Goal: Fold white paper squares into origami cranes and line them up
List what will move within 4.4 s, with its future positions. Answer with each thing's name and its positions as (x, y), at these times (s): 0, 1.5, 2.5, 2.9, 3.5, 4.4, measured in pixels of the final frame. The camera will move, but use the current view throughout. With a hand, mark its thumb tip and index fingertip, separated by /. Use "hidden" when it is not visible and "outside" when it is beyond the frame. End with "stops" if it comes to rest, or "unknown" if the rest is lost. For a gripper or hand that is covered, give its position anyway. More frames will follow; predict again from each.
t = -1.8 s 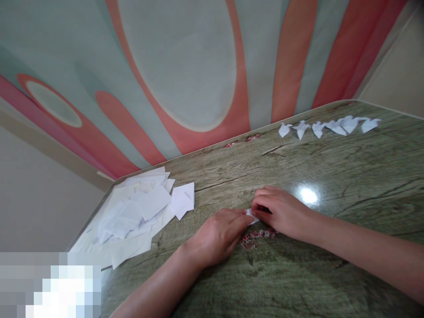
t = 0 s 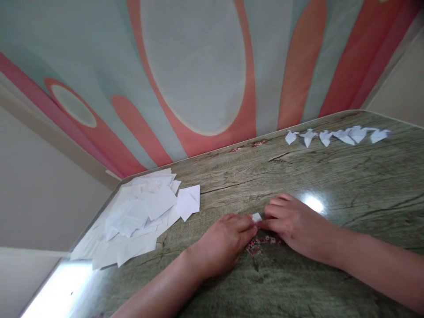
small folded white origami paper: (256, 218) (256, 218) (257, 209) stops
left hand: (252, 241)/(264, 234) (256, 223)/(266, 215) (259, 207)/(257, 200) (257, 212)/(257, 215) (258, 221)/(257, 221) (257, 219)/(255, 224)
right hand: (267, 224)/(264, 231) (274, 203)/(262, 208) (260, 211)/(265, 214) (261, 211)/(264, 214) (265, 214)/(272, 220) (266, 215)/(270, 219)

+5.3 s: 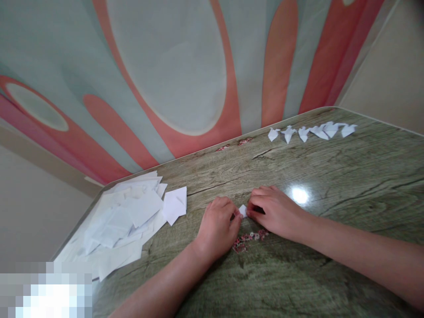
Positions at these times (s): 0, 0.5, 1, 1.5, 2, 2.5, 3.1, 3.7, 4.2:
left hand: (240, 215)/(239, 219) (239, 214)/(239, 218) (240, 215)/(239, 212) (237, 215)/(238, 213) (239, 216)/(242, 214) (239, 213)/(241, 207) (235, 217)/(244, 216) (243, 218)/(248, 212) (241, 215)/(248, 214)
right hand: (250, 211)/(252, 215) (250, 211)/(252, 215) (250, 210)/(253, 214) (251, 211)/(252, 213) (252, 210)/(253, 213) (253, 210)/(253, 213) (258, 205)/(253, 214) (251, 209)/(247, 209) (249, 212)/(249, 215)

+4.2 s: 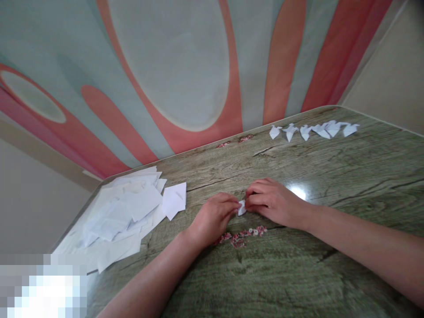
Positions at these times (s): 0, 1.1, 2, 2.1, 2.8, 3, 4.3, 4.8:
left hand: (241, 211)/(247, 211) (241, 214)/(241, 201) (242, 210)/(242, 201) (242, 211)/(242, 201) (242, 210)/(242, 206) (243, 210)/(244, 212) (241, 219)/(249, 217) (241, 212)/(243, 216)
right hand: (249, 208)/(248, 211) (247, 205)/(247, 206) (245, 203)/(247, 205) (245, 203)/(247, 205) (245, 204)/(247, 204) (246, 203)/(247, 204) (258, 203)/(243, 207) (253, 214)/(247, 215)

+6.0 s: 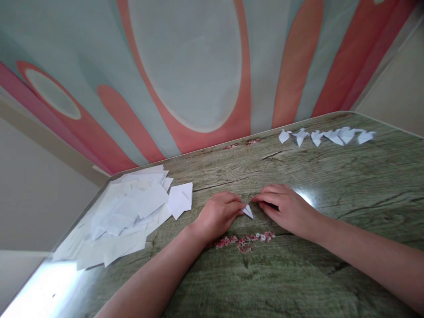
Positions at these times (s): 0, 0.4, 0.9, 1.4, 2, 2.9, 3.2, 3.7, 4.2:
small folded white origami paper: (247, 211) (245, 199) (251, 201) (251, 202) (249, 202) (248, 200) (250, 204) (252, 207) (252, 204)
left hand: (244, 212)/(249, 210) (243, 200)/(244, 204) (252, 205)/(250, 208) (251, 205)/(250, 206) (248, 204)/(246, 204) (246, 204)/(245, 204) (247, 206)/(247, 207) (248, 213)/(249, 213) (249, 212)/(253, 211)
right hand: (261, 203)/(253, 203) (257, 205)/(253, 202) (255, 203)/(254, 209) (258, 203)/(259, 206) (259, 203)/(257, 204) (260, 202)/(256, 204) (256, 206)/(257, 208) (259, 212)/(257, 213) (261, 209)/(256, 209)

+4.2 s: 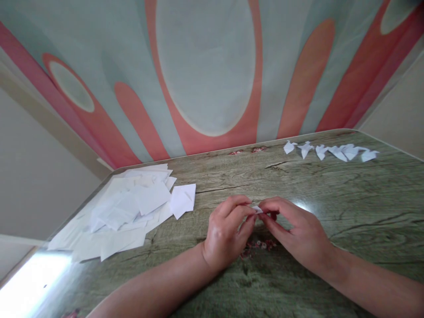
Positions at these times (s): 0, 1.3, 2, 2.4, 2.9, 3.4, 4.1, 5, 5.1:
small folded white origami paper: (256, 209) (261, 217) (260, 215) (255, 219) (254, 212) (256, 211) (253, 221) (251, 208) (251, 209)
left hand: (253, 217)/(258, 216) (253, 223)/(258, 223) (254, 223)/(259, 220) (251, 211)/(253, 212) (253, 214)/(253, 218) (264, 224)/(258, 217) (255, 216)/(254, 224) (251, 211)/(248, 202) (251, 214)/(249, 204)
right hand: (265, 216)/(261, 215) (270, 220)/(264, 222) (265, 220)/(259, 218) (262, 218)/(257, 220) (257, 215)/(256, 215) (258, 211)/(262, 218) (254, 216)/(256, 219) (258, 205)/(261, 218) (258, 205)/(261, 219)

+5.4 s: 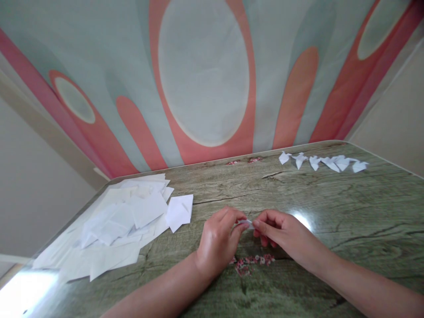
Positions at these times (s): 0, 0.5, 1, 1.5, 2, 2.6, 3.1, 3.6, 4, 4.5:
small folded white origami paper: (248, 223) (253, 226) (252, 224) (252, 221) (255, 222) (255, 219) (251, 221) (248, 221) (248, 222) (258, 223)
left hand: (245, 225)/(247, 223) (249, 233)/(257, 223) (251, 222)/(250, 221) (253, 222)/(248, 226) (255, 222)/(252, 227) (258, 224)/(255, 228) (255, 224)/(251, 224) (247, 216)/(246, 226) (253, 221)/(247, 220) (255, 225)/(256, 223)
right hand: (253, 221)/(256, 233) (258, 218)/(258, 230) (253, 226)/(252, 222) (257, 232)/(257, 218) (257, 229)/(254, 217) (259, 221)/(258, 216) (258, 222)/(256, 225) (255, 227)/(253, 229) (253, 229)/(249, 227) (257, 226)/(262, 232)

